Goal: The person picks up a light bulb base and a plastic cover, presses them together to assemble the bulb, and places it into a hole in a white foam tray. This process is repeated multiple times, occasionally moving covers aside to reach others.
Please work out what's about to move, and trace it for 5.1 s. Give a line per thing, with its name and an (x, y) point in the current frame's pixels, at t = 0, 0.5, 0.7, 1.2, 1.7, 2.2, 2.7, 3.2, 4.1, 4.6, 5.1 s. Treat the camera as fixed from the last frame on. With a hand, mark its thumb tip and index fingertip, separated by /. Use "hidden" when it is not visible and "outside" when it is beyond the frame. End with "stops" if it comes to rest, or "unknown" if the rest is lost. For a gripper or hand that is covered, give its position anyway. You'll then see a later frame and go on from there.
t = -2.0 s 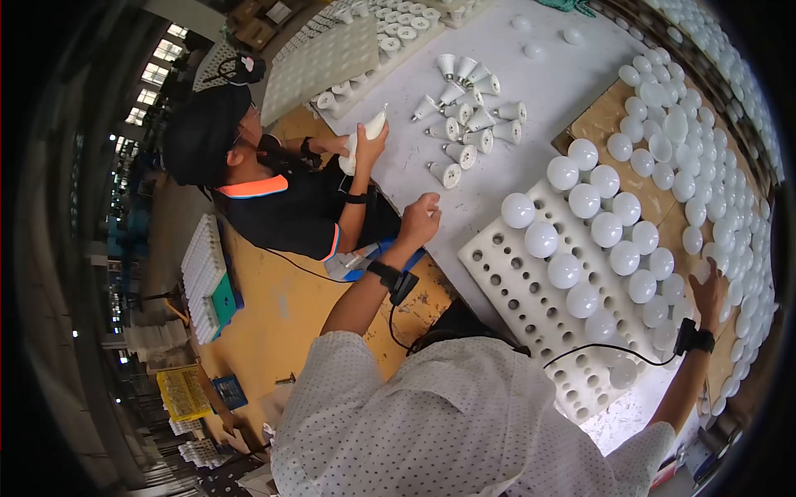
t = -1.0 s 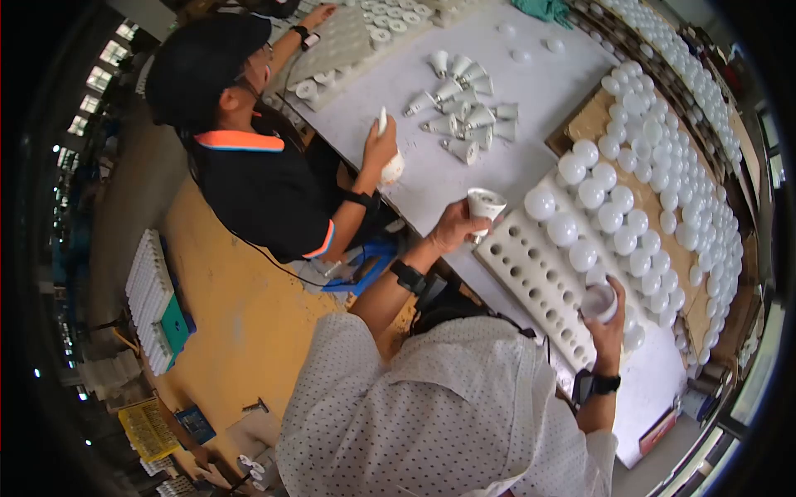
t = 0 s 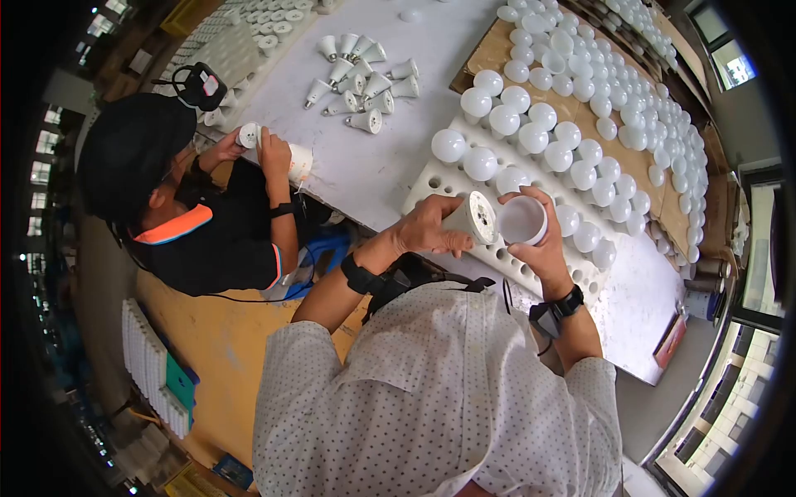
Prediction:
white foam tray with holes: (522, 199) (522, 199) (522, 199) (522, 199) (522, 199) (524, 218) (526, 218) (521, 202) stops
white dome bulb cover: (521, 220) (511, 244) (511, 249) (537, 264) (643, 285) (619, 269) (623, 263) stops
white bulb base: (471, 217) (486, 238) (489, 243) (520, 257) (636, 271) hidden hidden hidden hidden hidden hidden
white bulb base: hidden hidden hidden hidden hidden (356, 119) (356, 119) (356, 119) (354, 146) (437, 219) (417, 231)
white dome bulb cover: hidden hidden hidden hidden hidden hidden hidden hidden (651, 162) (504, 212) (482, 217)
left hand: (472, 244)/(478, 228) (489, 261)/(483, 245) (491, 265)/(484, 249) (521, 273)/(516, 265) (443, 190)/(435, 180) (422, 196)/(412, 196) (425, 203)/(416, 203) (382, 171)/(373, 158) (364, 164)/(352, 148) (449, 247)/(454, 226) (439, 256)/(445, 237)
right hand: (505, 250)/(521, 188) (491, 267)/(504, 211) (491, 269)/(507, 216) (517, 270)/(529, 243) (629, 282)/(654, 270) (594, 294)/(593, 288) (602, 290)/(596, 288) (638, 154)/(645, 135) (644, 159)/(652, 145) (505, 237)/(498, 181) (487, 242)/(474, 188)

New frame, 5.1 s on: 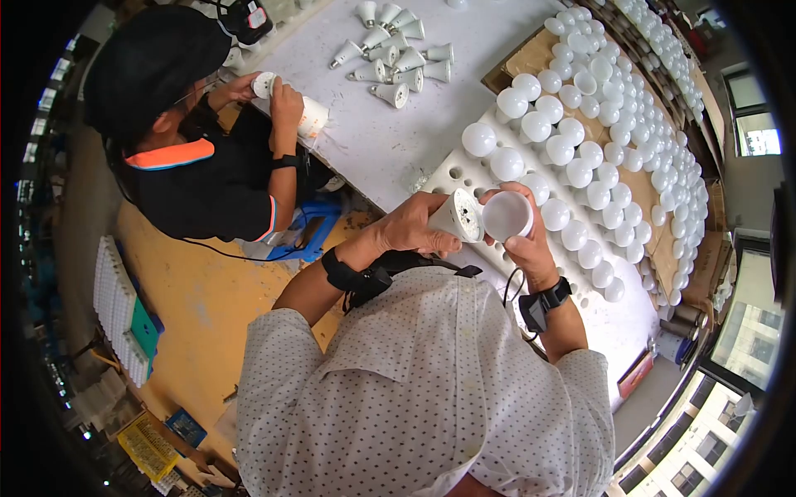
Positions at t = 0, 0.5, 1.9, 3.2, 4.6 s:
white bulb base: (458, 216) (448, 230) hidden hidden hidden
white dome bulb cover: (507, 216) (478, 235) (460, 167) stops
white bulb base: (264, 84) (264, 84) (403, 83) (529, 144) (500, 259)
white dome bulb cover: hidden hidden hidden (538, 195) (498, 256)
left hand: (460, 245)/(464, 228) (454, 258)/(453, 235) (390, 109)/(395, 89) (489, 206)/(493, 194) (483, 272)/(477, 253)
right hand: (510, 242)/(504, 185) (460, 265)/(462, 203) (582, 122)/(586, 108) (551, 207)/(539, 161) (476, 272)/(484, 230)

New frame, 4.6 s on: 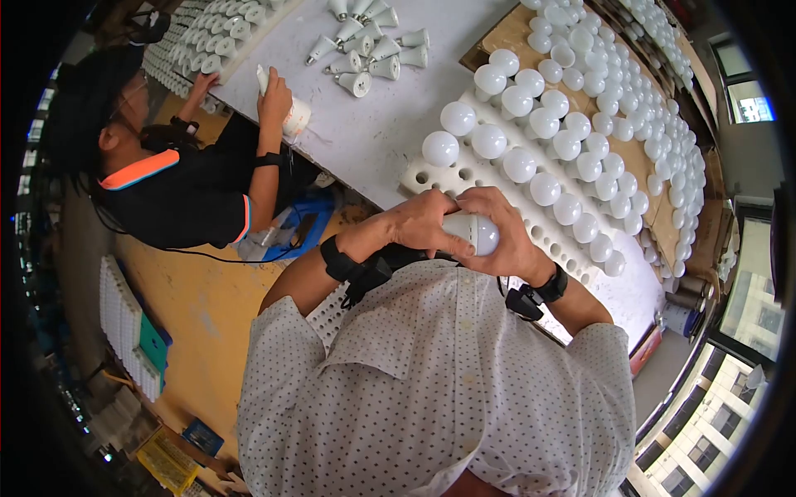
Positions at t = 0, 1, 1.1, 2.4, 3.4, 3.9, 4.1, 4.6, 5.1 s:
white dome bulb cover: (485, 235) (473, 171) stops
white bulb base: (357, 84) (357, 84) (357, 84) (457, 142) (498, 232) (496, 248) (500, 235) hidden hidden
white dome bulb cover: hidden hidden hidden (569, 148) (522, 239) (518, 257) (526, 242) (501, 197) (505, 192)
white bulb base: hidden (243, 87) (243, 87) (243, 87) (243, 87) (243, 87) (243, 87) (243, 87) (393, 98)
left hand: (468, 252)/(462, 234) (349, 104)/(350, 82) (350, 99)/(356, 73) (459, 163)/(466, 149) (497, 257)/(495, 236) (502, 268)/(494, 251) (490, 250)/(485, 235) (384, 117)/(378, 103) (385, 99)/(393, 79)
right hand: (462, 253)/(464, 208) (489, 173)/(492, 139) (536, 134)/(544, 109) (574, 165)/(570, 120) (504, 264)/(517, 203) (496, 265)/(506, 233) (508, 250)/(527, 219) (489, 211)/(493, 184) (586, 104)/(594, 93)

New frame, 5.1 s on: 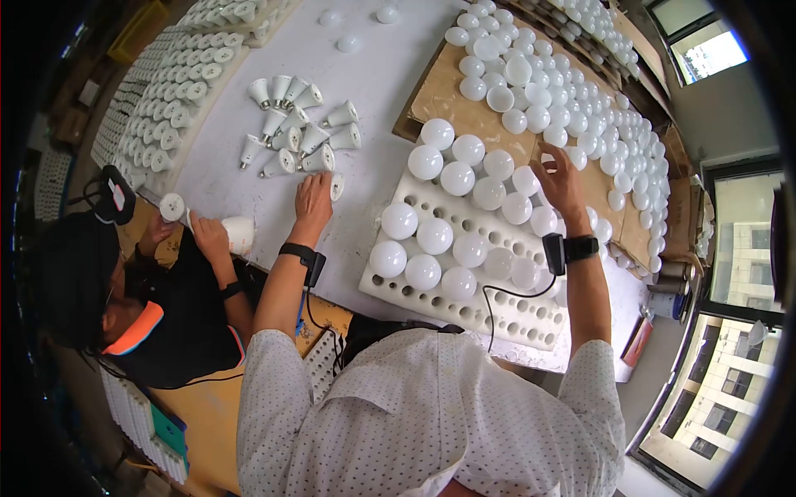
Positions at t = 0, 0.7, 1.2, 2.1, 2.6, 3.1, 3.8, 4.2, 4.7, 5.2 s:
white bulb base: (333, 186) (320, 205) (456, 298) (451, 336) (460, 353) (516, 328) hidden hidden hidden hidden
white dome bulb cover: hidden (544, 128) (514, 285) (474, 334) (483, 355) (535, 314) (489, 293) stops
white bulb base: (172, 207) (172, 207) (172, 207) (172, 207) (172, 207) (172, 207) (172, 207) (308, 200) (298, 219) (475, 317)
white dome bulb cover: hidden hidden hidden hidden hidden hidden hidden hidden (592, 174) (522, 303)
left hand: (325, 197)/(327, 174) (327, 218)/(316, 202) (455, 324)/(462, 299) (452, 362)/(449, 330) (466, 373)/(462, 341) (436, 310)/(433, 284) (299, 203)/(294, 178) (304, 207)/(303, 186) (317, 228)/(304, 211) (471, 341)/(476, 316)
right hand: (531, 165)/(538, 146) (529, 140)/(543, 117) (525, 313)/(512, 249) (461, 366)/(460, 313) (465, 364)/(469, 348) (508, 325)/(531, 303) (531, 260)/(543, 240) (550, 168)/(559, 149) (586, 178)/(592, 161) (533, 330)/(524, 271)

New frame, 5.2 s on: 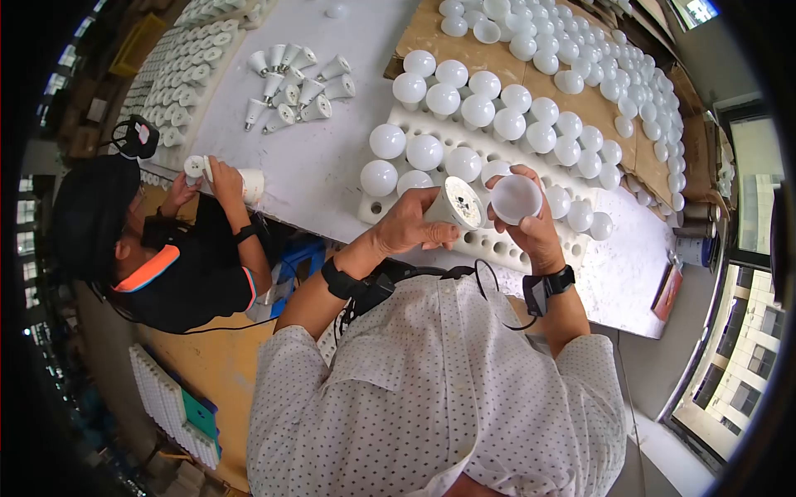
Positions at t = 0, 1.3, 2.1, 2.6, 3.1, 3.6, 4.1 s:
white bulb base: (455, 205) (447, 261) hidden hidden hidden hidden hidden
white dome bulb cover: (515, 200) (477, 255) (528, 233) (521, 223) stops
white bulb base: (195, 166) (195, 166) (195, 166) (195, 166) (195, 166) (315, 148) (400, 197)
white dome bulb cover: hidden hidden hidden hidden (560, 89) (599, 140) (511, 201)
left hand: (454, 232)/(463, 215) (455, 274)/(456, 249) (425, 200)/(423, 189) (387, 164)/(389, 160) (282, 162)/(275, 144) (312, 159)/(302, 142) (397, 218)/(412, 198)
right hand: (527, 220)/(512, 166) (457, 278)/(453, 227) (521, 242)/(528, 215) (570, 125)/(579, 107) (553, 86)/(564, 70) (589, 134)/(597, 113) (519, 218)/(501, 168)

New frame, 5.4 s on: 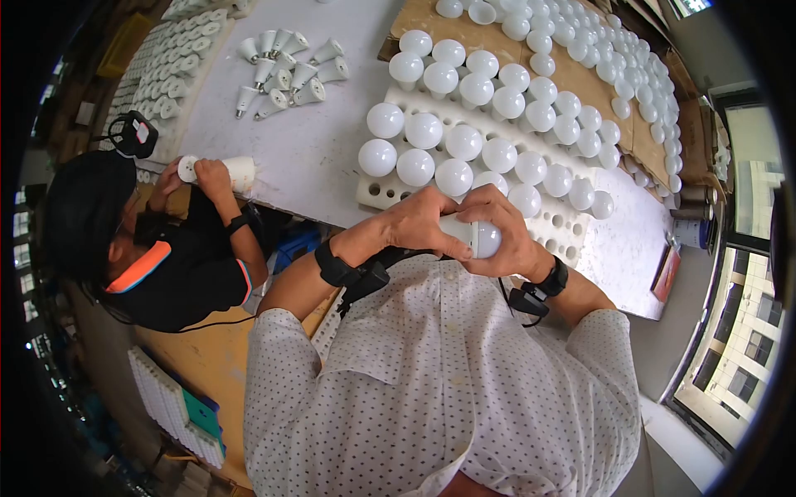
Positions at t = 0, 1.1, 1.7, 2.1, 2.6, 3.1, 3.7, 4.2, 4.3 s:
white dome bulb cover: (486, 239) (553, 213) stops
white bulb base: (188, 169) (188, 169) (188, 169) (304, 102) (416, 174) (450, 202) (451, 220) (457, 230) (460, 233)
white dome bulb cover: hidden hidden (552, 59) (586, 134) (517, 181) (504, 194) (478, 221) (483, 240) (484, 244)
left hand: (462, 254)/(463, 229) (354, 114)/(357, 113) (276, 146)/(275, 123) (295, 152)/(288, 136) (422, 207)/(432, 184) (454, 230)/(463, 210) (458, 246)/(452, 224) (476, 248)/(469, 222) (478, 251)/(469, 228)
right hand: (465, 252)/(463, 213) (588, 123)/(594, 103) (549, 68)/(552, 46) (584, 144)/(586, 114) (522, 204)/(506, 152) (523, 215)/(488, 165) (462, 258)/(458, 193) (465, 250)/(462, 218) (467, 250)/(464, 223)

